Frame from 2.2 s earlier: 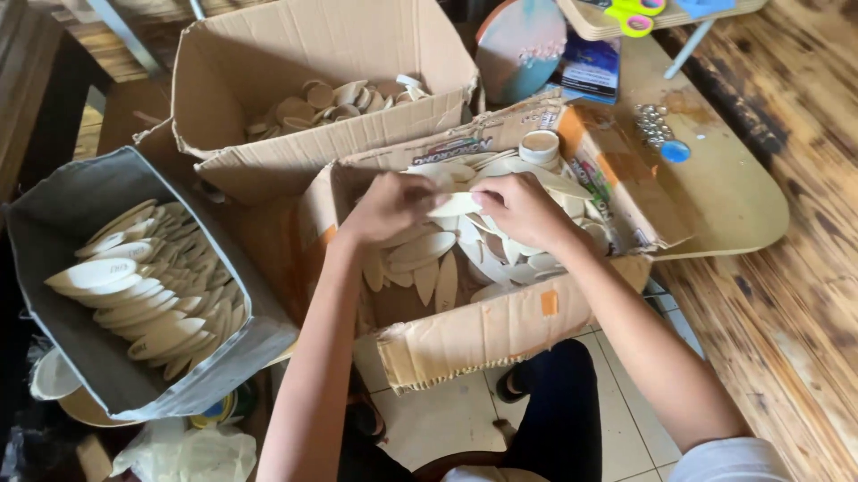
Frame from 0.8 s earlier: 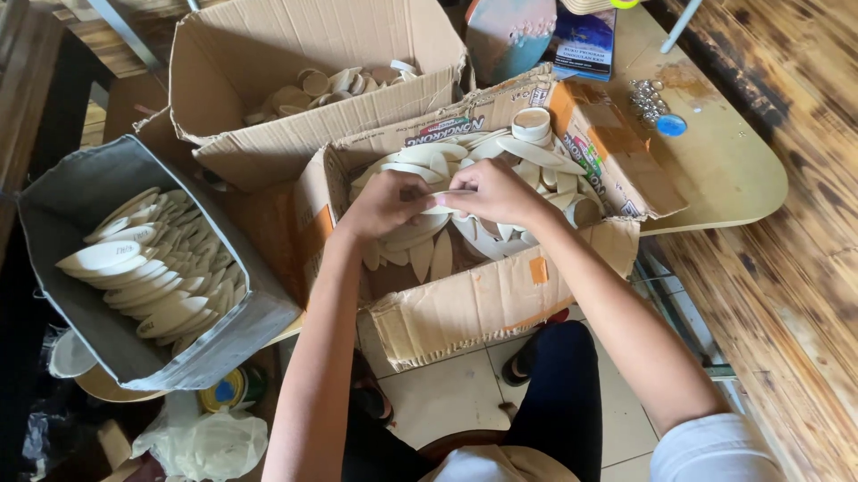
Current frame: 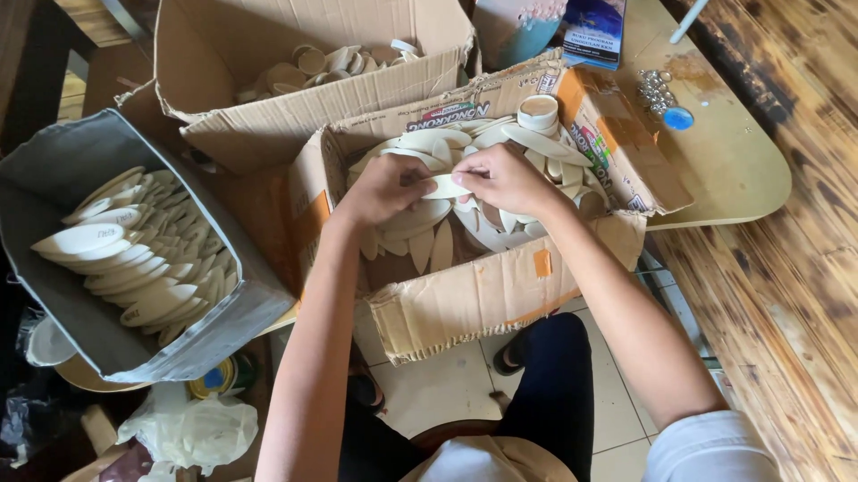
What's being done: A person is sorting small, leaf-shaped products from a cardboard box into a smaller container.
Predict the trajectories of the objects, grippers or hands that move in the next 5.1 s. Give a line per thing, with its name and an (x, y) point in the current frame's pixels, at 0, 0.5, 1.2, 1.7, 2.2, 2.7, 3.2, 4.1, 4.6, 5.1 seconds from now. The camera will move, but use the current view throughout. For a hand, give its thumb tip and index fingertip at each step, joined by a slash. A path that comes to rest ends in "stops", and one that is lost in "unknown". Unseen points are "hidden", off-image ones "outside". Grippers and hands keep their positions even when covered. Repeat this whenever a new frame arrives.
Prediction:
cream leaf-shaped piece: (441, 186) (442, 187) (444, 187) (442, 187) (441, 185) (440, 182) (441, 180) (441, 167) (452, 169) (404, 78)
left hand: (431, 191)/(435, 189) (431, 196)/(431, 182) (436, 200)/(437, 187) (435, 194)/(432, 184) (435, 193)/(430, 180) (429, 185)/(435, 182) (434, 186)/(438, 175) (436, 185)/(436, 169) (450, 186)/(439, 179) (427, 180)/(426, 170)
right hand: (458, 181)/(447, 187) (454, 189)/(448, 191) (453, 197)/(453, 195) (457, 194)/(452, 198) (463, 188)/(448, 186) (466, 182)/(450, 180) (466, 181)/(458, 195) (449, 182)/(448, 147) (432, 161)/(433, 151) (384, 90)/(384, 69)

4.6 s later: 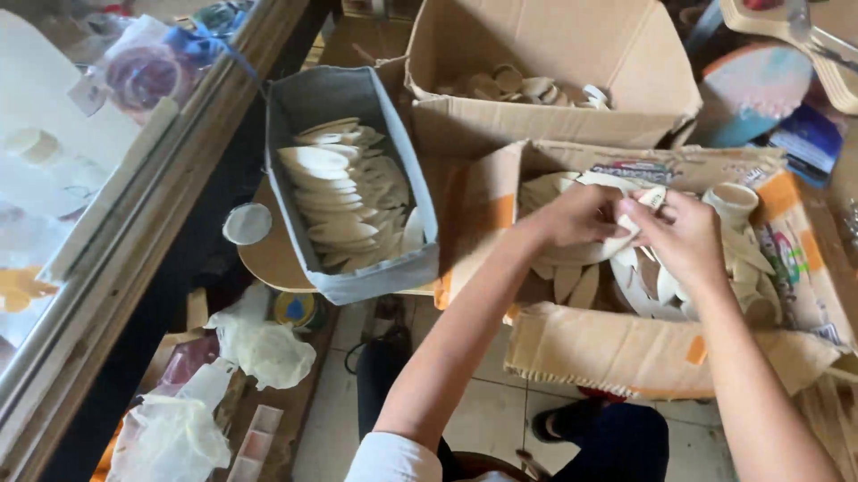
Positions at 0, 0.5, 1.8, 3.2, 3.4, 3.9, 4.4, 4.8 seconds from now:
cream leaf-shaped piece: (634, 221) (649, 127) (342, 231) stops
cream leaf-shaped piece: (589, 289) (589, 289) (589, 289) (589, 289) (589, 289) (589, 289) (581, 307) (625, 273)
left hand: (624, 235)/(617, 225) (600, 221)/(600, 212) (605, 190)/(590, 195) (572, 149)/(562, 158) stops
right hand: (626, 207)/(628, 198) (626, 130)/(633, 112) (625, 165)/(611, 152) (689, 227)/(680, 224) (673, 286)/(655, 279) (662, 348)/(641, 346) (621, 316)/(586, 299) (642, 274)/(623, 256)

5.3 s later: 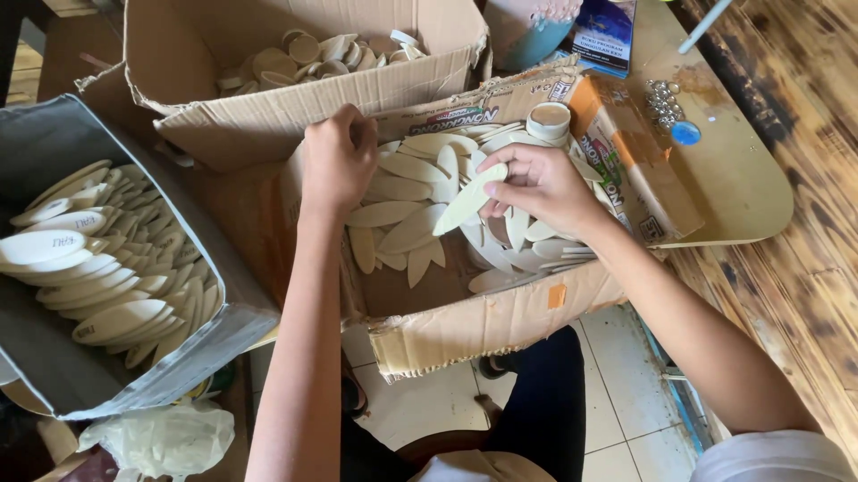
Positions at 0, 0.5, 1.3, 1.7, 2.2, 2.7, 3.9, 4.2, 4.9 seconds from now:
cream leaf-shaped piece: (471, 199) (435, 166) (439, 168) (435, 167) (433, 163) (434, 164) (432, 168) (438, 161) (449, 171)
left hand: (368, 126)/(365, 138) (427, 183)/(427, 190) (425, 174)/(438, 179) (426, 180)/(435, 170) (424, 173)/(436, 177) (423, 172)/(439, 169) (425, 172)/(437, 176) (422, 175)/(433, 160) (449, 180)/(453, 173)
right hand: (487, 195)/(479, 173) (457, 162)/(442, 149) (461, 180)/(451, 155) (453, 168)/(448, 152) (461, 165)/(449, 148) (463, 168)/(448, 152) (446, 166)/(437, 164) (454, 176)/(441, 153) (474, 168)/(454, 154)

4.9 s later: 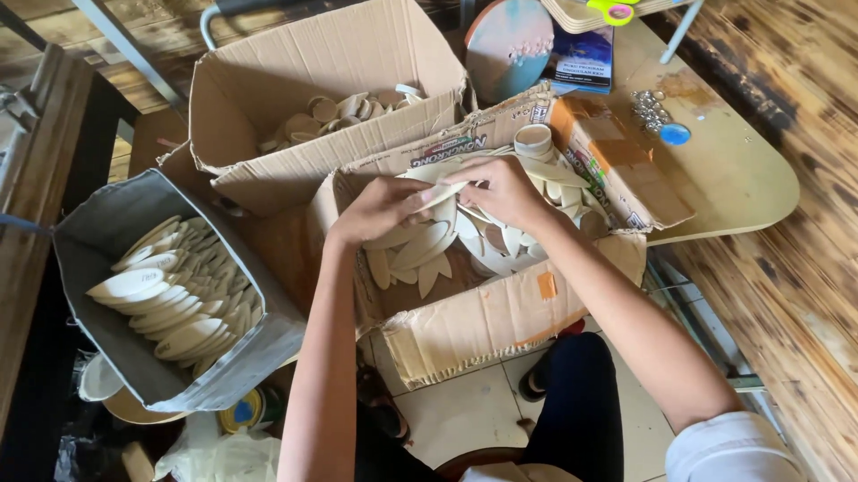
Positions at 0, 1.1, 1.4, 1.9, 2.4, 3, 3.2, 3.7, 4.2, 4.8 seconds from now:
cream leaf-shaped piece: (440, 193) (420, 178) (407, 181) (297, 172) (156, 335) (174, 345) stops
cream leaf-shaped piece: hidden hidden hidden hidden hidden hidden hidden (468, 287) (478, 290) (488, 268)
left hand: (437, 199)/(443, 194) (421, 198)/(421, 188) (427, 218)/(431, 194) (445, 208)/(447, 204) (425, 208)/(435, 212) (428, 206)/(440, 209) (413, 205)/(428, 192) (403, 203)/(408, 206) stops
right hand: (460, 188)/(440, 178) (418, 192)/(427, 192) (397, 197)/(413, 196) (291, 188)/(270, 161) (157, 344)/(142, 328) (137, 315)/(139, 296) (325, 208)/(315, 195) (480, 305)/(476, 296) (490, 292)/(487, 289) (467, 260)/(473, 266)

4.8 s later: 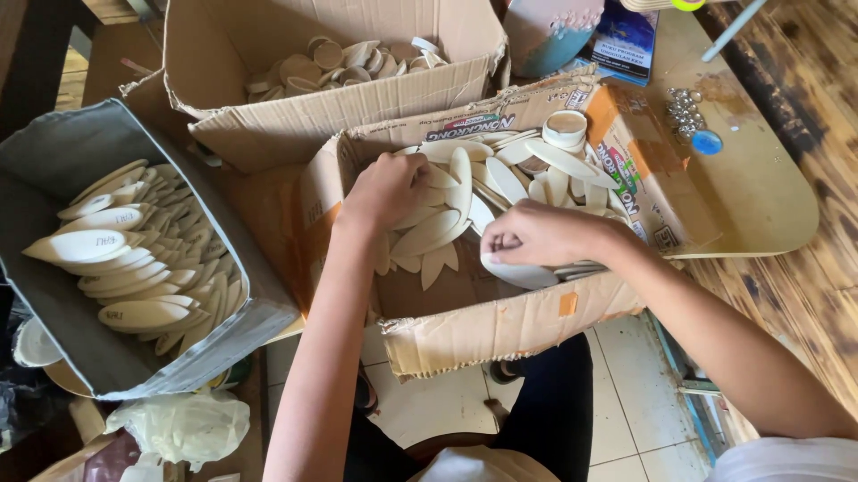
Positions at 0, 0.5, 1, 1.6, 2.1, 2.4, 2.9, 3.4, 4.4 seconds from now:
cream leaf-shaped piece: (519, 272) (456, 181) (424, 153) (420, 146) (419, 150) stops
cream leaf-shaped piece: hidden hidden hidden hidden (527, 289) (512, 261) (466, 201) (459, 185) (457, 179)
left hand: (421, 181)/(422, 185) (433, 169)/(433, 188) (429, 173)/(424, 150) (422, 159)/(423, 130) (421, 161)/(424, 136) (422, 165)/(428, 147) (461, 200)/(464, 205) (449, 179)/(447, 198) (438, 188)/(442, 189)
right hand: (492, 257)/(495, 263) (471, 149)/(466, 142) (476, 161)/(467, 165) (469, 298)/(466, 289) (513, 302)/(507, 309) (508, 243)/(496, 253) (485, 187)/(479, 168) (491, 183)/(481, 168) (577, 287)/(571, 295)

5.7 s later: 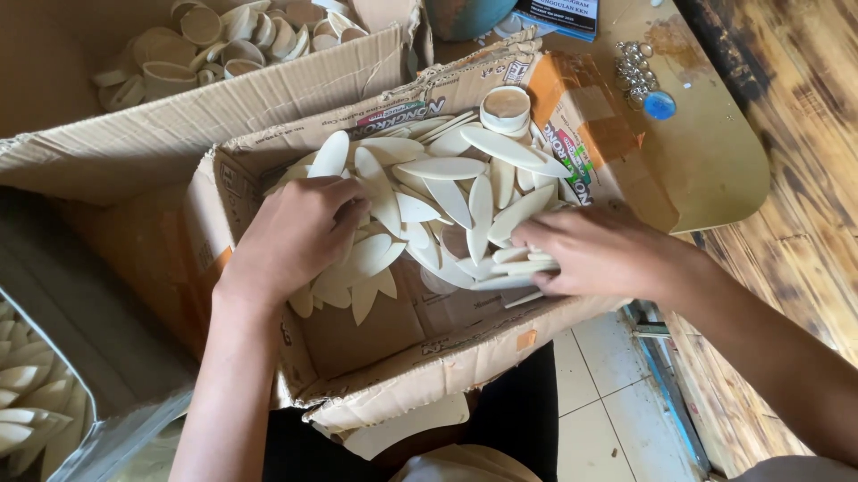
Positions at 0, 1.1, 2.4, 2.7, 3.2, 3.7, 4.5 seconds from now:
bunch of cream leaf-shaped pieces: (523, 264) (334, 213) hidden hidden hidden hidden hidden
left hand: (356, 209)/(358, 210) (248, 143)/(261, 133) (350, 196)/(364, 209) (355, 205)/(366, 217) stops
right hand: (546, 273)/(531, 247) (346, 256)/(349, 198) (397, 208)/(378, 209) (377, 212)/(385, 229) (385, 217)/(392, 239) (394, 212)/(378, 221) (398, 207)/(376, 212)

